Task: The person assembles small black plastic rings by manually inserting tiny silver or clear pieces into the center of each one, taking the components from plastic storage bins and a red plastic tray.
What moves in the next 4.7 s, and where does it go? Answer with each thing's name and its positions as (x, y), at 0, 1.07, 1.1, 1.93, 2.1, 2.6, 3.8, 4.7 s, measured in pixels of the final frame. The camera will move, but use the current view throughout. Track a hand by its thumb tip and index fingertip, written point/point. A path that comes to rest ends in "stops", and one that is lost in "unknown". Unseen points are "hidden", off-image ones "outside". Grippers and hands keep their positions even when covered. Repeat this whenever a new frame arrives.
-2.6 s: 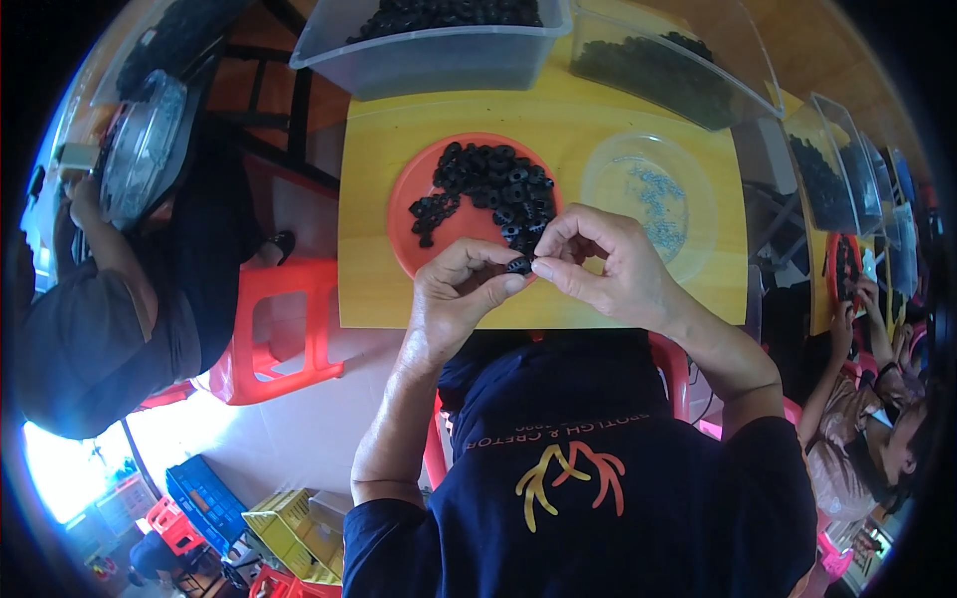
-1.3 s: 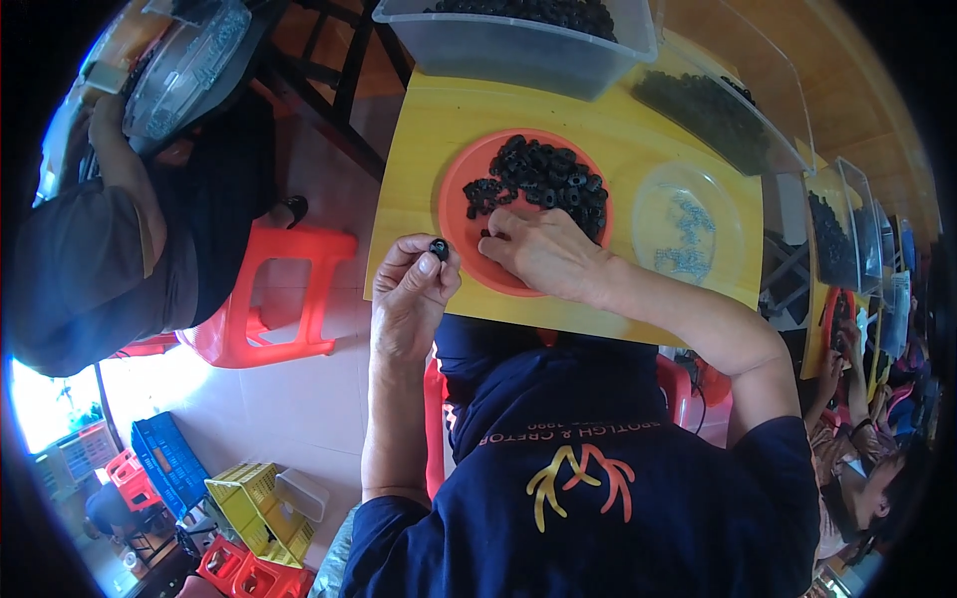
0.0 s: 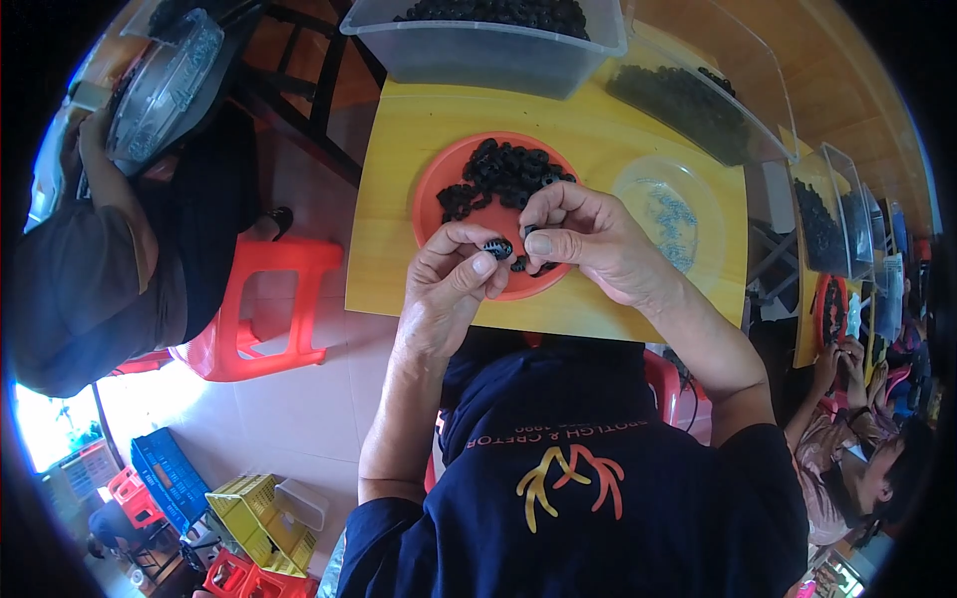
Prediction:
black plastic ring: (498, 248) (504, 258) (507, 259) (522, 259) (523, 256) (524, 245) (531, 304) (519, 243)
small black plastic insert: (531, 230) (520, 251) (522, 253) hidden hidden hidden hidden hidden
left hand: (484, 255)/(489, 234) (493, 262)/(493, 245) (495, 265)/(495, 247) (517, 266)/(514, 248) (517, 262)/(515, 246) (509, 250)/(514, 234) (527, 307)/(529, 291) (528, 268)/(525, 217)
right hand: (536, 239)/(526, 224) (531, 255)/(526, 252) (532, 258)/(529, 258) (538, 267)/(554, 264) (539, 261)/(561, 260) (540, 255)/(548, 268) (551, 315)/(569, 314) (545, 227)/(500, 243)

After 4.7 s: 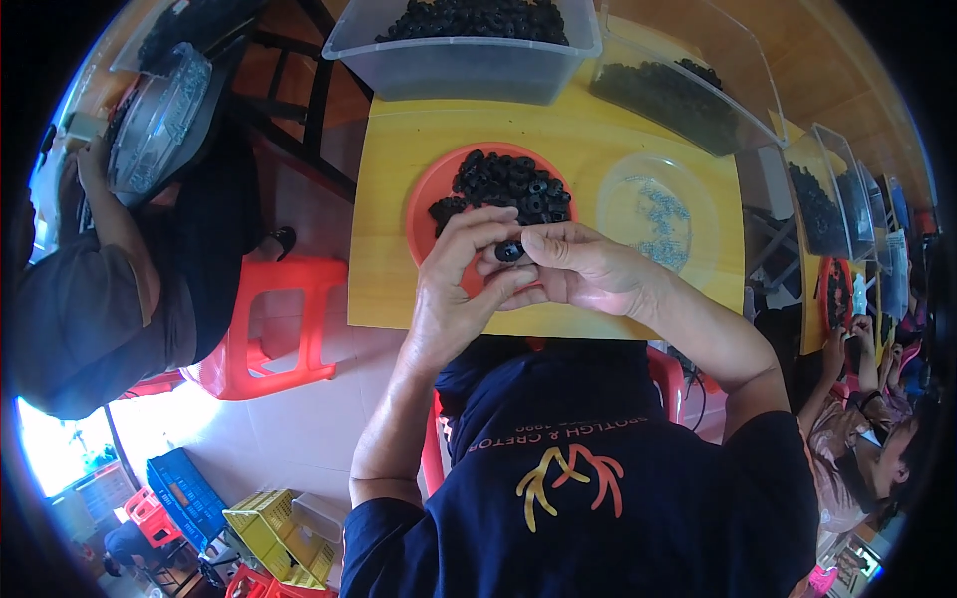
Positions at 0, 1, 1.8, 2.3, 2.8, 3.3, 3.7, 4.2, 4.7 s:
black plastic ring: (508, 251) (534, 255) hidden hidden hidden hidden hidden hidden hidden
left hand: (520, 274)/(513, 225) (546, 274)/(542, 225) (436, 41)/(429, 27) (495, 182)/(500, 151) (454, 250)/(455, 229) (438, 238)/(440, 224) (449, 228)/(450, 216) (492, 226)/(492, 209) (493, 234)/(491, 226)
right hand: (532, 234)/(491, 252) (583, 232)/(528, 253) (664, 220)/(631, 226) (656, 213)/(654, 206) (644, 215)/(646, 207) (631, 221)/(629, 207) (624, 213)/(622, 198) (614, 216)/(615, 203) (625, 216)/(626, 204)

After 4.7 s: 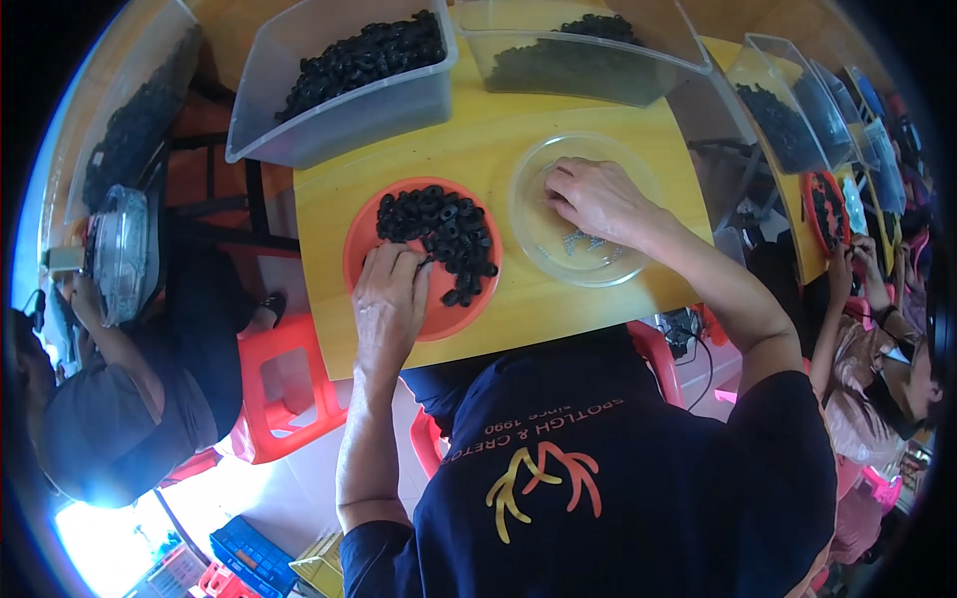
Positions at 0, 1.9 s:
left hand: (425, 268)/(420, 261) (441, 267)/(444, 255)
right hand: (558, 205)/(557, 192) (478, 266)/(470, 253)

